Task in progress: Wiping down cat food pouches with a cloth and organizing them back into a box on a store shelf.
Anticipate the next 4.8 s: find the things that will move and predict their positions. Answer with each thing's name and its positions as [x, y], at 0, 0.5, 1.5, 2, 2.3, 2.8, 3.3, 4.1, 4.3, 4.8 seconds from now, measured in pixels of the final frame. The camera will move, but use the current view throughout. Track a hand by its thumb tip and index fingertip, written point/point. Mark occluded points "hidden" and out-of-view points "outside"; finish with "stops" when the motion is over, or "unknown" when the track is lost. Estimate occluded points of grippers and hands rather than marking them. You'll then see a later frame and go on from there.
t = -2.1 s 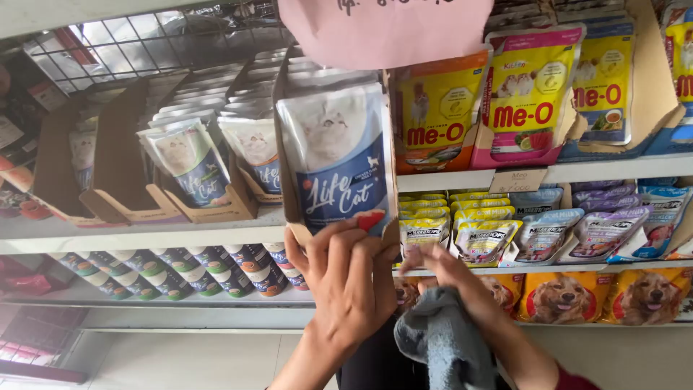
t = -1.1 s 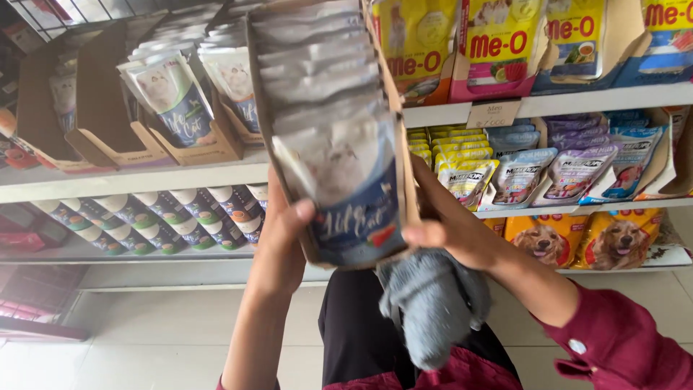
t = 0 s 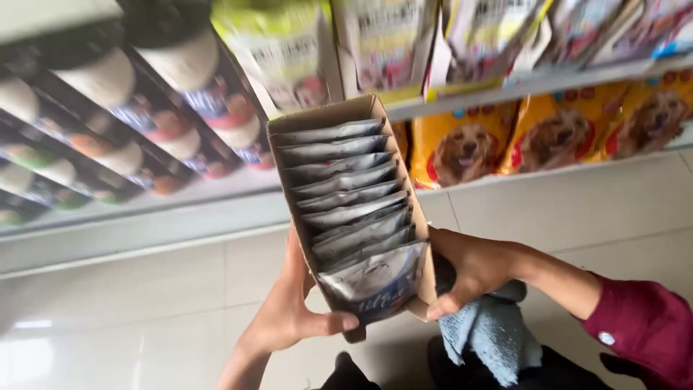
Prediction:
cardboard display box: [349, 211] [377, 226] [374, 246] stops
blue-grey cloth: [489, 334] [436, 298] [459, 275] [437, 294] [432, 298] [433, 295] [425, 296] [465, 263] [474, 261] [463, 259]
bunch of blue Life Cat pouches: [376, 284] [380, 259] [378, 269] [378, 269] [378, 269] [378, 269] [379, 274] [406, 261] [419, 259] [414, 249]
left hand: [355, 321]/[312, 203] [361, 273]/[352, 214] [343, 270]/[350, 252] [351, 262]/[347, 255] [359, 267]/[362, 255] [365, 270]/[367, 265] [369, 284]/[363, 274] [358, 239]/[358, 235] [358, 247]/[359, 239] [360, 249]/[364, 232]
right hand: [433, 324]/[386, 272] [407, 283]/[396, 230] [413, 261]/[396, 223] [403, 279]/[390, 250] [400, 276]/[386, 255] [399, 278]/[387, 250] [388, 280]/[388, 272] [430, 243]/[425, 241] [435, 244]/[442, 243] [428, 239]/[429, 233]

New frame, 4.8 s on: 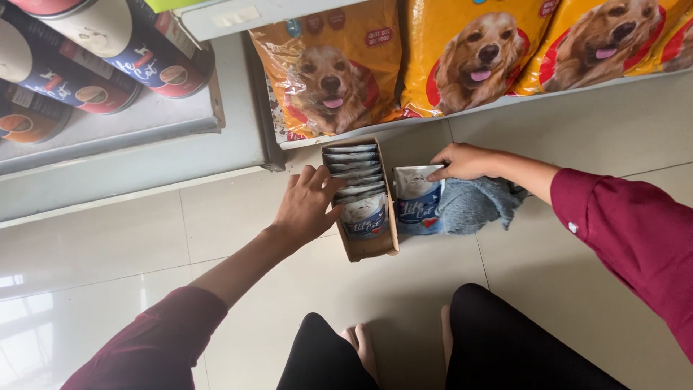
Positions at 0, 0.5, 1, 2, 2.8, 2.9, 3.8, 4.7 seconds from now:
blue-grey cloth: [479, 204] [424, 198] [428, 188] [532, 187] [420, 204] [427, 187] [575, 166] [507, 170]
bunch of blue Life Cat pouches: [364, 216] [364, 216] [360, 223] [475, 206] [486, 163] stops
bunch of blue Life Cat pouches: hidden hidden hidden [354, 185] [354, 185] [354, 185] [503, 184] [486, 178]
left hand: [339, 209]/[341, 184] [342, 214]/[343, 192] [344, 220]/[343, 209] [344, 195]/[340, 156] [339, 192]/[337, 165] [337, 191]/[337, 173] [330, 173]/[337, 138] [337, 169]/[340, 160]
right hand: [430, 183]/[429, 175] [364, 204]/[360, 182] [373, 221]/[381, 209] [483, 185]/[484, 173] [379, 185]/[387, 169] [370, 204]/[375, 177] [509, 156]/[508, 150] [471, 148]/[467, 135]

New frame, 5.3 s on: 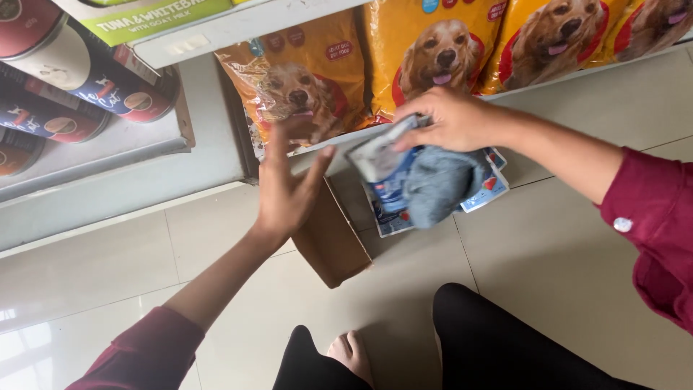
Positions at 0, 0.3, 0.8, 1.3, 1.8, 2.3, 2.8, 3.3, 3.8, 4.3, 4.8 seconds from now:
cardboard display box: [327, 231] [319, 227] [339, 210] [336, 196] stops
blue-grey cloth: [442, 184] [500, 181] [498, 188] [533, 180] [461, 189] [409, 165] [378, 196] [388, 165] [400, 162] [420, 248] [460, 188]
blue Life Cat pouch: [388, 165] [447, 167] [450, 175] [473, 180] [402, 174] [360, 189] [375, 220] [381, 232] [398, 238] [385, 185] [391, 196]
blue Life Cat pouch: [384, 163] [442, 167] [448, 170] [484, 160] stops
left hand: [331, 148]/[308, 118] [311, 221]/[290, 214] [323, 205]/[303, 183] [318, 180]/[276, 145] [389, 153]/[435, 166] [331, 179]/[398, 166] [347, 200]/[389, 194] [362, 203]/[398, 197] [371, 201]/[413, 197] [368, 187]/[333, 132] [344, 181]/[407, 176]
right hand: [398, 146]/[387, 136] [456, 152]/[449, 135] [454, 158]/[447, 137] [485, 156]/[486, 141] [426, 119]/[424, 110] [362, 230]/[352, 188] [362, 226]/[357, 187] [371, 193]/[367, 152] [381, 181]/[375, 147] [397, 228]/[399, 177] [424, 177]/[434, 139]

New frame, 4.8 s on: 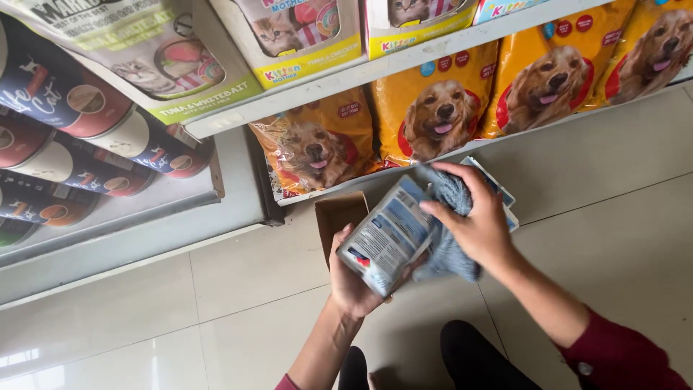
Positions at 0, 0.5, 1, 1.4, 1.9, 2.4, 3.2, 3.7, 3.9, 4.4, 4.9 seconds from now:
blue-grey cloth: [449, 227] [377, 274] [391, 227] [417, 274] [447, 256] [432, 194] [422, 188] [373, 182] [343, 203] [335, 204] [501, 196]
blue Life Cat pouch: [388, 236] [404, 220] [391, 249] [392, 247] [401, 208] [394, 221] [391, 227] [339, 201] [335, 214] [342, 210] [350, 206]
left hand: [345, 224]/[402, 218] [357, 223]/[406, 229] [361, 237]/[392, 221] [371, 240]/[386, 211] [357, 217]/[334, 181] [402, 268]/[396, 194] [390, 277]/[389, 197] [326, 235]/[309, 215] [332, 236]/[323, 222] [333, 237]/[326, 226] [333, 230]/[326, 219]
right hand: [416, 219]/[424, 183] [366, 300]/[356, 263] [377, 259]/[378, 217] [402, 217]/[391, 184] [435, 199]/[426, 174] [405, 214]/[415, 181] [404, 196]/[418, 162] [395, 187]/[383, 173] [365, 201]/[356, 192] [359, 200]/[350, 191] [486, 181]/[487, 161]

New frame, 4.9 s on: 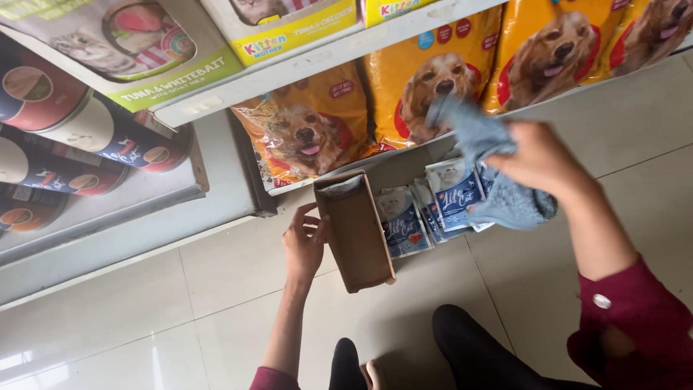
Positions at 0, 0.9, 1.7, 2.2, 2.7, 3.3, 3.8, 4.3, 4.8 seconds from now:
blue-grey cloth: [498, 173] [465, 187] [387, 161] [398, 166] [360, 190] [359, 230] [448, 222] [362, 250] [374, 247]
blue Life Cat pouch: [456, 194] [427, 210] [394, 251] [399, 261] [376, 257] [364, 261] [406, 249] [376, 256] [355, 261]
left hand: [325, 217]/[318, 206] [356, 215]/[353, 196] [367, 226]/[390, 200] [364, 230]/[402, 235] [345, 235]/[380, 228] [339, 233]/[370, 215] [403, 239]/[403, 217] [346, 229]/[374, 222] [342, 222]/[369, 208]
right hand: [483, 158]/[484, 138] [453, 189]/[441, 163] [399, 187]/[397, 152] [399, 183]/[406, 150] [366, 217]/[358, 173] [361, 260]/[356, 207] [426, 149]/[404, 151] [365, 253]/[357, 212] [373, 235]/[365, 200]

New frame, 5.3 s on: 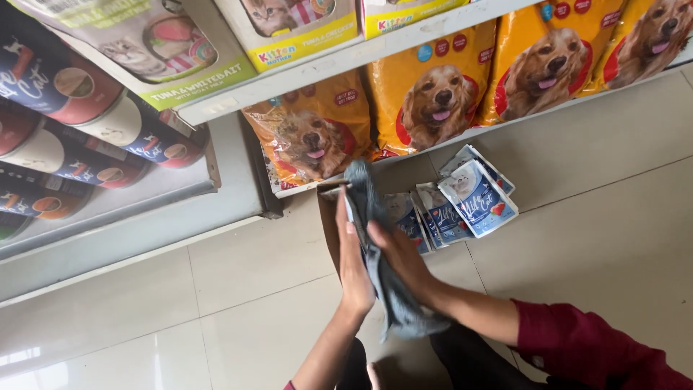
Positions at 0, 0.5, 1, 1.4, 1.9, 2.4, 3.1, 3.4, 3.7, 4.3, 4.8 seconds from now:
blue-grey cloth: [384, 255] [414, 232] [452, 196] [464, 193] [501, 200] [485, 214] [373, 246] [382, 180] [344, 241] [360, 202] [353, 240]
blue Life Cat pouch: [355, 227] [353, 211] [339, 199] [349, 203] [352, 202] [344, 202] stops
blue Life Cat pouch: [478, 198] [478, 198] [478, 198] [478, 198] [478, 198] [451, 190] [382, 213] [389, 243] [378, 224] [384, 253] [378, 221]
left hand: [344, 221]/[344, 186] [337, 216]/[315, 187] [328, 206]/[323, 199] [333, 205]/[336, 199] [350, 213]/[344, 191] [373, 224]/[373, 211] [341, 224]/[377, 216] [351, 224]/[389, 210] [327, 232]/[366, 214] [347, 226]/[382, 213] [323, 216]/[362, 187]
right hand: [376, 226]/[365, 236] [394, 232]/[394, 212] [438, 189]/[441, 172] [451, 186]/[454, 171] [492, 185]/[501, 165] [480, 204]/[485, 192] [360, 278]/[362, 229] [385, 198]/[383, 173] [361, 262]/[356, 230] [379, 219]/[378, 194] [367, 282]/[360, 252]

